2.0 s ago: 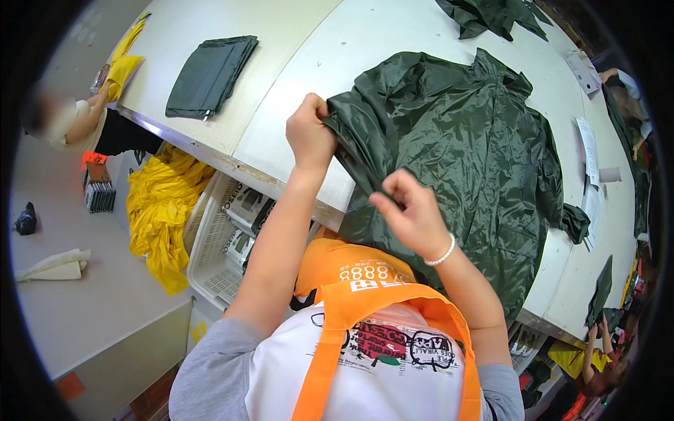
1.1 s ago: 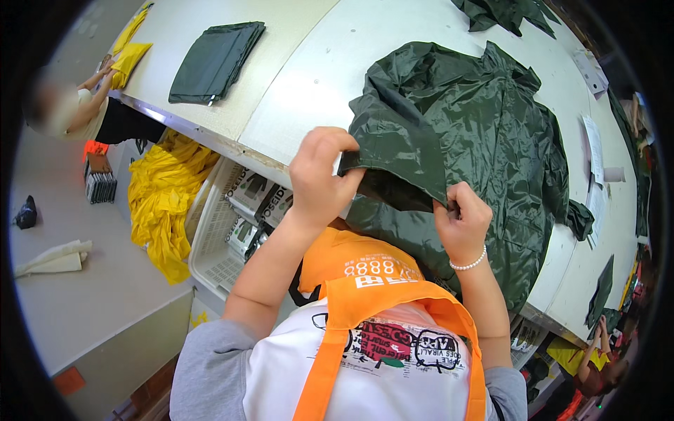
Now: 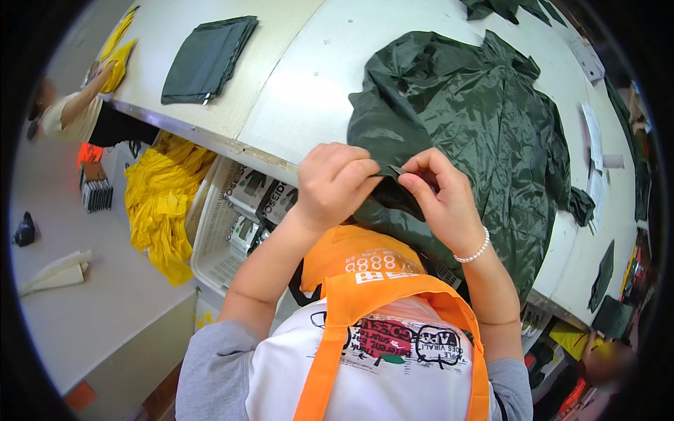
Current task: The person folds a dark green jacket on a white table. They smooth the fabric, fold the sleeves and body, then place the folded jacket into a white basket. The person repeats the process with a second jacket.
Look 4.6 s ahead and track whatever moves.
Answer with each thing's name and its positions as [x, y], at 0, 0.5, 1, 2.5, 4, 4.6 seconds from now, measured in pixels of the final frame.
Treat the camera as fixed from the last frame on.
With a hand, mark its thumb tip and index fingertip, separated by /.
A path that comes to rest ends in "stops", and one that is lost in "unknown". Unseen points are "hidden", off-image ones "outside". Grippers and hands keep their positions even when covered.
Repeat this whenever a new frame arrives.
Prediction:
dark green jacket: [479, 153] [481, 171] [476, 168] [478, 166] [497, 170] [508, 172]
small thread snips: [405, 174] [504, 237] [521, 237] [507, 205] [537, 235] [542, 228]
left hand: [366, 171]/[365, 167] [386, 190]/[391, 166] [459, 233]/[467, 205] [503, 192]/[495, 193] [529, 222]/[530, 220] [530, 232]/[530, 229]
right hand: [402, 182]/[411, 173] [506, 242]/[510, 232] [522, 241]/[526, 229] [507, 211]/[510, 205] [536, 239]/[538, 234] [543, 231]/[548, 225]

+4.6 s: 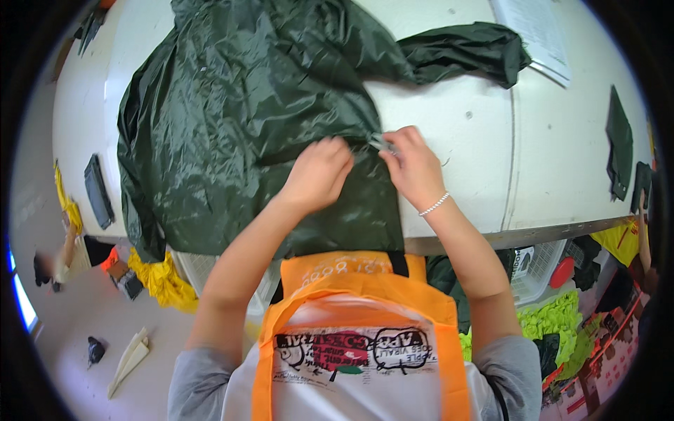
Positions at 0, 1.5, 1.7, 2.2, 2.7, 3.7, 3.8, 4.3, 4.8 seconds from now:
dark green jacket: [258, 121] [225, 204] [220, 213] [216, 207] [207, 223] [202, 260] [201, 263] [204, 276] [197, 267]
small thread snips: [383, 145] [449, 220] [440, 226] [414, 242] [383, 260] [419, 308] [413, 308] [443, 223] [403, 310]
left hand: [346, 171]/[343, 168] [307, 210]/[305, 169] [340, 225]/[346, 187] [377, 257]/[374, 219] [309, 179]/[295, 185] [317, 273]/[322, 302] [320, 277]/[321, 306] [325, 290]/[324, 320] [319, 286]/[320, 308]
right hand: [390, 150]/[398, 133] [427, 213]/[415, 220] [405, 229]/[404, 238] [411, 207]/[413, 209] [349, 261]/[376, 252] [404, 290]/[410, 303] [389, 301]/[404, 297] [401, 228]/[403, 192] [358, 305]/[365, 301]

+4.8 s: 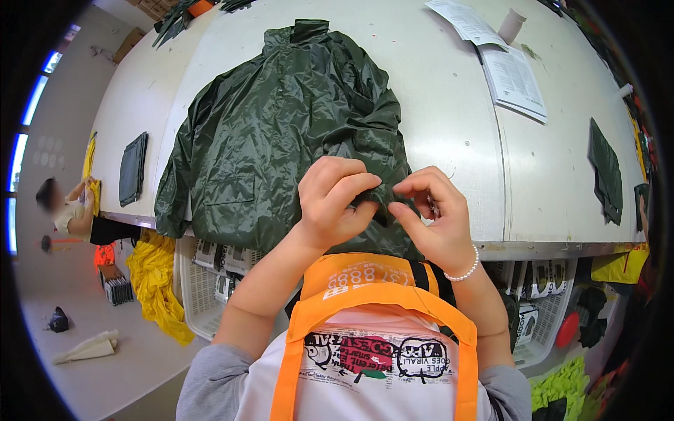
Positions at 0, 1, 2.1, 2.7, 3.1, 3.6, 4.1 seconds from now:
dark green jacket: [290, 137] [295, 140] [295, 143] [297, 137] [278, 145] [270, 143] [262, 136]
small thread snips: [432, 206] [413, 199] [445, 185] [395, 171] [417, 173] [441, 176] [419, 208]
left hand: [365, 193]/[372, 181] [379, 194]/[381, 192] [371, 177]/[372, 147] [366, 184]/[366, 159] [374, 189]/[375, 165] [371, 198]/[365, 168] [354, 181]/[344, 165]
right hand: [395, 208]/[402, 194] [410, 207]/[417, 194] [423, 194]/[429, 169] [389, 175]/[389, 165] [386, 190]/[399, 154] [417, 193]/[416, 176] [401, 201]/[407, 189]

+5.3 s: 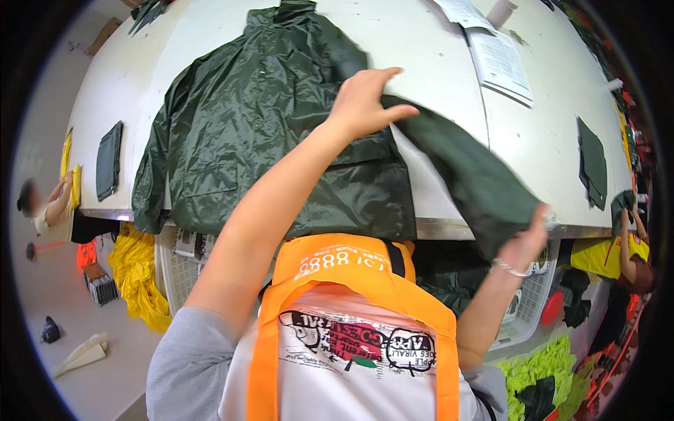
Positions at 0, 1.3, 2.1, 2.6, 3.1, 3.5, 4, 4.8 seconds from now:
dark green jacket: [279, 126] [274, 147] [272, 173] [255, 181] [251, 175] [255, 175] [258, 167] [293, 126]
small thread snips: [550, 219] [350, 78] [290, 245] [250, 263] [295, 249] hidden hidden [516, 149]
left hand: [398, 103]/[388, 78] [258, 100]/[251, 77] [265, 253]/[269, 258] [254, 258]/[261, 259] [226, 246]/[232, 246] [225, 242]/[228, 247] [234, 249]/[228, 249] [302, 204]/[291, 172]
right hand: [535, 203]/[526, 199] [362, 78]/[353, 61] [300, 249]/[307, 241] [264, 263]/[268, 253] [302, 256]/[305, 237] [318, 236]/[323, 234] [327, 225]/[331, 227] [510, 161]/[517, 153]

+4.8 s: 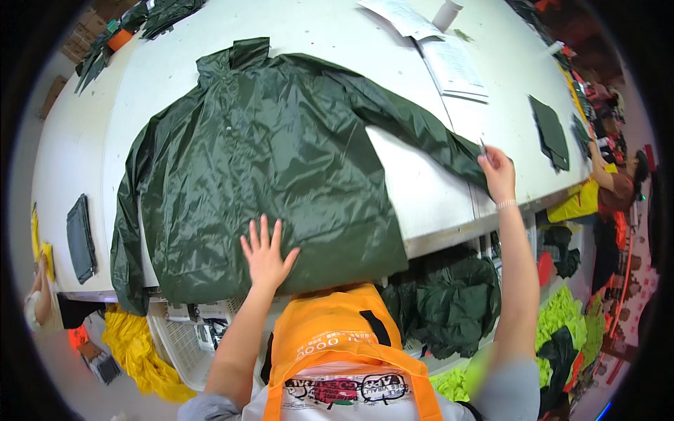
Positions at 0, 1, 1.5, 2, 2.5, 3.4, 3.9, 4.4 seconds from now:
dark green jacket: [269, 174] [241, 179] [283, 348] [300, 402] [157, 200] [159, 199] [162, 202] [155, 219]
small thread snips: [484, 149] [472, 118] stops
left hand: [295, 250]/[277, 221] [305, 206]/[315, 173] outside [137, 392]/[127, 377] [148, 334]/[143, 325] [109, 245]/[97, 238] [102, 256]/[88, 257] [125, 315]/[132, 309]
right hand: [480, 160]/[484, 151] [352, 148]/[343, 148] [507, 268]/[512, 251] [623, 284]/[644, 248] [100, 135]/[101, 107] [250, 154]/[247, 130] [199, 200]/[186, 168] [198, 217]/[189, 190]

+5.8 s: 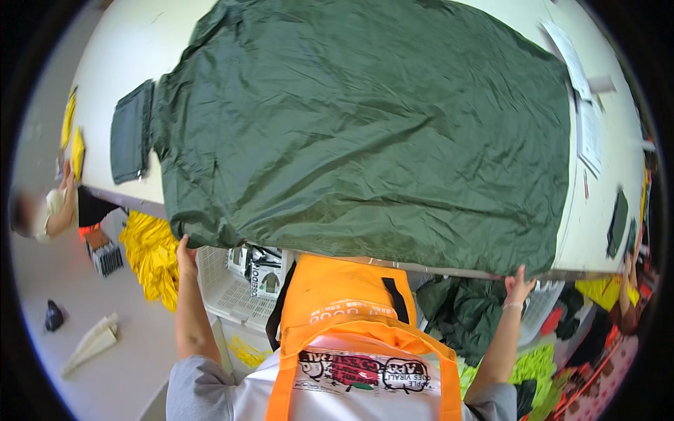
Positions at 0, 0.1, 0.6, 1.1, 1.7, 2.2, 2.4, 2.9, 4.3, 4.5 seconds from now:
dark green jacket: [369, 137] [363, 143] [337, 76] [327, 89] [299, 95] [299, 104] [300, 98] [367, 86] [406, 122] [413, 151]
left hand: [185, 235]/[194, 233] [186, 241]/[190, 241] [116, 93]/[133, 89] [171, 163]/[169, 164] [194, 162]/[185, 162] [194, 162]/[185, 164] [190, 166]/[185, 161] [283, 112]/[274, 81] [176, 150]/[166, 137] [200, 177]/[194, 158]
right hand: [525, 265]/[525, 266] [525, 271]/[531, 266] [575, 122]/[574, 123] [474, 175]/[483, 148] [287, 240]/[288, 227] [375, 171]/[375, 173] [473, 94]/[484, 95] [505, 137]/[501, 154] [554, 195]/[553, 164] [530, 208]/[534, 190]

